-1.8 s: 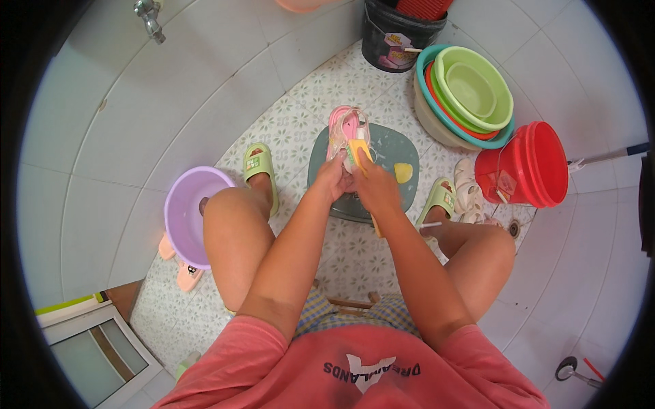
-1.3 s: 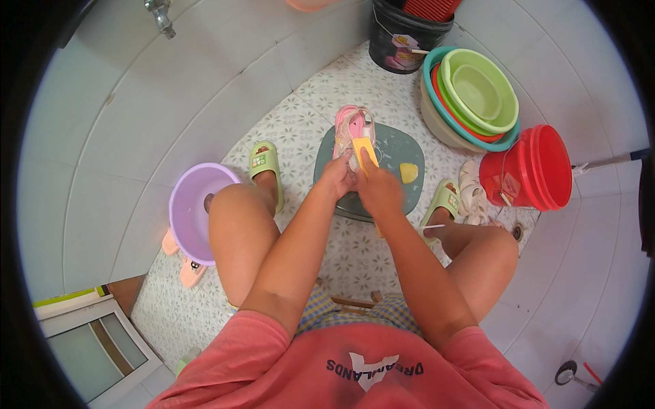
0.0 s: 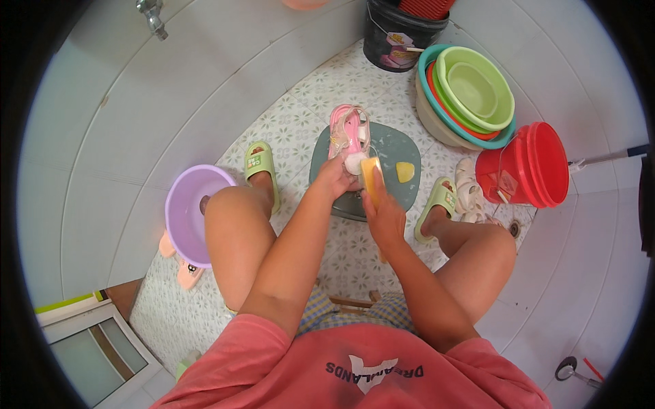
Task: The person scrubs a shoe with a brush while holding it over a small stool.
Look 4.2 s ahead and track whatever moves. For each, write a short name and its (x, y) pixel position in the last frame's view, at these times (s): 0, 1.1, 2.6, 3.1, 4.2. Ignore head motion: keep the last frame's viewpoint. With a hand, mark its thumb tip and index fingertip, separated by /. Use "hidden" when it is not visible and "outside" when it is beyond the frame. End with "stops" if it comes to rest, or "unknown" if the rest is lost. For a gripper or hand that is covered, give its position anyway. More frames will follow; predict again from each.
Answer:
yellow scrub brush: (372, 186) (375, 172) (373, 164) stops
right hand: (364, 194)/(376, 167) (363, 180)/(371, 153) (361, 178)/(371, 151) stops

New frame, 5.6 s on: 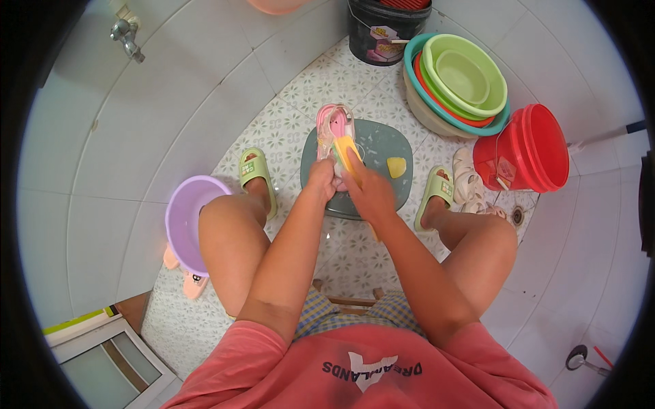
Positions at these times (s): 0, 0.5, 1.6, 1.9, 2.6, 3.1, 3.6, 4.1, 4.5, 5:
yellow scrub brush: (352, 162) (354, 154) (356, 162) (364, 186) (356, 158) (355, 155) (363, 165) (354, 159) (367, 172) (366, 176)
right hand: (347, 176)/(353, 151) (350, 170)/(357, 144) (349, 172)/(358, 150) (356, 195)/(368, 170) (348, 169)/(358, 145) (350, 168)/(359, 145) (354, 176)/(365, 151) (347, 175)/(355, 148) (355, 187)/(366, 160) (356, 192)/(364, 166)

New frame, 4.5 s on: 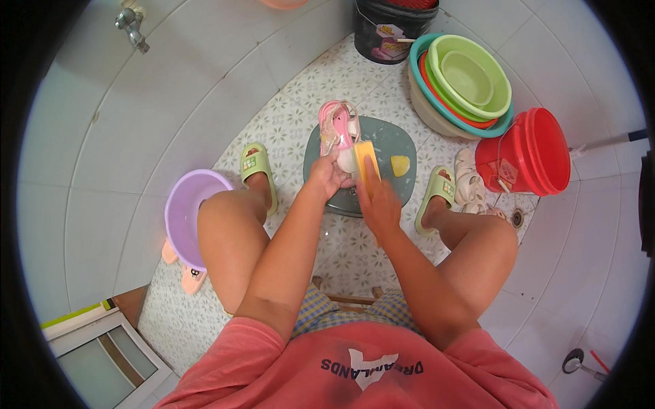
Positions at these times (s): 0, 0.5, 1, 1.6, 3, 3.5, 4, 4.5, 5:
pink and white shoe: (340, 135) (338, 135) (338, 136) (339, 133) (339, 137) (341, 136) (344, 144) (333, 155) (343, 142)
yellow scrub brush: (368, 170) (368, 174) (366, 177) (363, 164) (367, 192) (363, 197) (377, 194) (373, 182) (357, 171)
left hand: (334, 147)/(346, 148) (333, 149)/(346, 149) (335, 148)/(346, 149) (333, 148)/(346, 148) (335, 147)/(346, 148) (337, 146)/(347, 148) (340, 156)/(344, 144) (331, 140)/(327, 145) (329, 139)/(332, 136)
right hand: (356, 185)/(367, 158) (357, 190)/(365, 164) (356, 194)/(362, 165) (354, 180)/(362, 153) (359, 203)/(366, 178) (355, 210)/(363, 185) (368, 195)/(385, 174) (366, 182)/(379, 162) (353, 183)/(354, 156)

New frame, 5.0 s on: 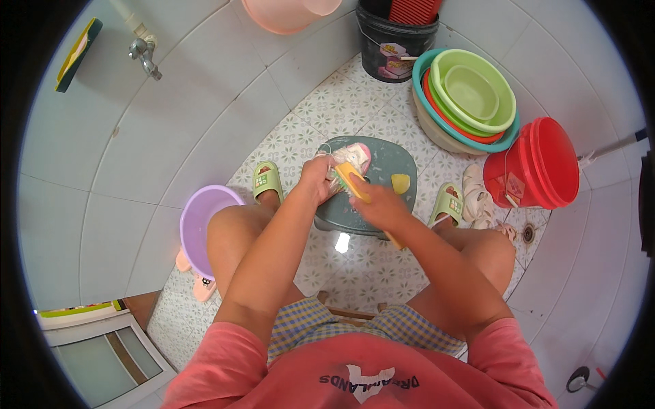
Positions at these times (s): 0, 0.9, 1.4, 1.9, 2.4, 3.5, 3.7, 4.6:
pink and white shoe: (347, 162) (342, 171) (353, 169) (342, 173) stops
yellow scrub brush: (357, 189) (369, 175) (348, 177) (359, 172) (364, 168) (365, 168) (358, 175) (368, 171)
left hand: (333, 159)/(337, 156) (324, 153)/(337, 160) (328, 159)/(340, 159) (335, 174)/(343, 160) (327, 164)/(334, 163) (330, 163)/(338, 164) (332, 167)/(340, 165) (339, 170)/(344, 166)
right hand: (353, 201)/(354, 175) (361, 176)/(369, 159) (345, 186)/(350, 164) (354, 179)/(357, 162) (359, 177)/(361, 161) (359, 180)/(364, 157) (353, 189)/(355, 166) (359, 180)/(363, 159)

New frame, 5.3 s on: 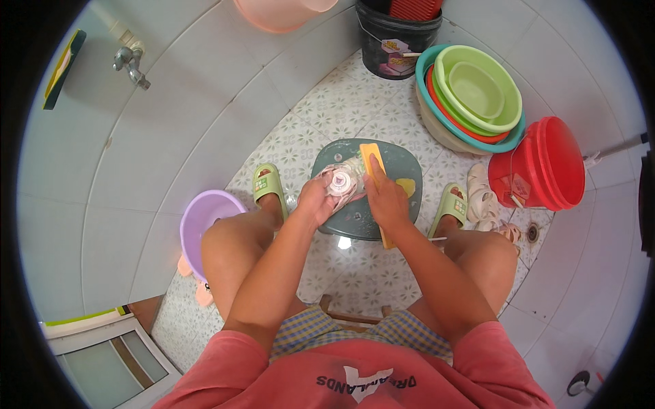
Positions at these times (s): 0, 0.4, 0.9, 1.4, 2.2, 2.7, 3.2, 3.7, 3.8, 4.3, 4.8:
yellow scrub brush: (375, 172) (368, 180) (362, 184) (366, 178) (364, 178) (372, 181) (376, 172) (357, 188) (358, 181) (374, 170) (356, 187)
left hand: (332, 173)/(342, 169) (334, 177)/(343, 169) (333, 178)/(341, 171) (336, 161)/(353, 165) (342, 178)/(347, 170) (340, 180)/(346, 170) (342, 181)/(351, 168) (342, 181)/(350, 170) (342, 181)/(349, 171) (345, 187)/(346, 174) (348, 189)/(353, 176)
right hand: (365, 180)/(372, 158) (361, 186)/(367, 167) (359, 191)/(362, 169) (360, 187)/(363, 168) (358, 196)/(359, 171) (363, 194)/(367, 167) (368, 184)/(375, 159) (352, 201)/(354, 176) (351, 195)/(355, 169) (366, 193)/(372, 167) (359, 206)/(359, 183)

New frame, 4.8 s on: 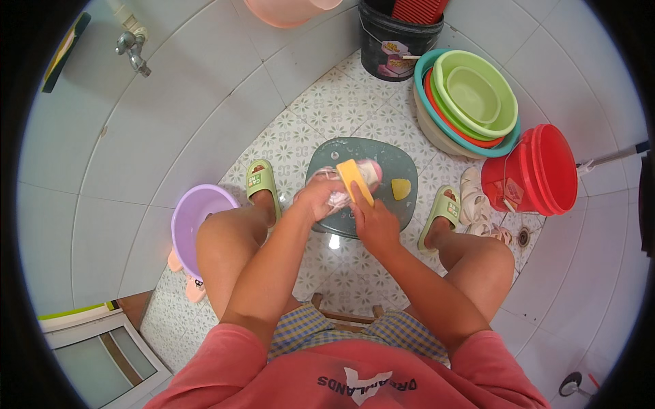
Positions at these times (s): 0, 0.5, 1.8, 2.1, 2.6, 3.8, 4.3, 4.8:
yellow scrub brush: (356, 185) (367, 174) (373, 190) (357, 200) (369, 191) (368, 182) (385, 194) (378, 181)
left hand: (347, 187)/(353, 175) (349, 194)/(355, 181) (343, 198)/(351, 184) (336, 186)/(347, 180) (341, 179)/(349, 179) (339, 175)/(348, 178) (335, 170)/(349, 175) (334, 161)/(362, 173)
right hand: (358, 204)/(359, 182) (363, 190)/(363, 168) (365, 200)/(374, 179) (353, 218)/(359, 195) (361, 200)/(368, 180) (359, 196)/(366, 176) (376, 198)/(385, 180) (366, 197)/(373, 177)

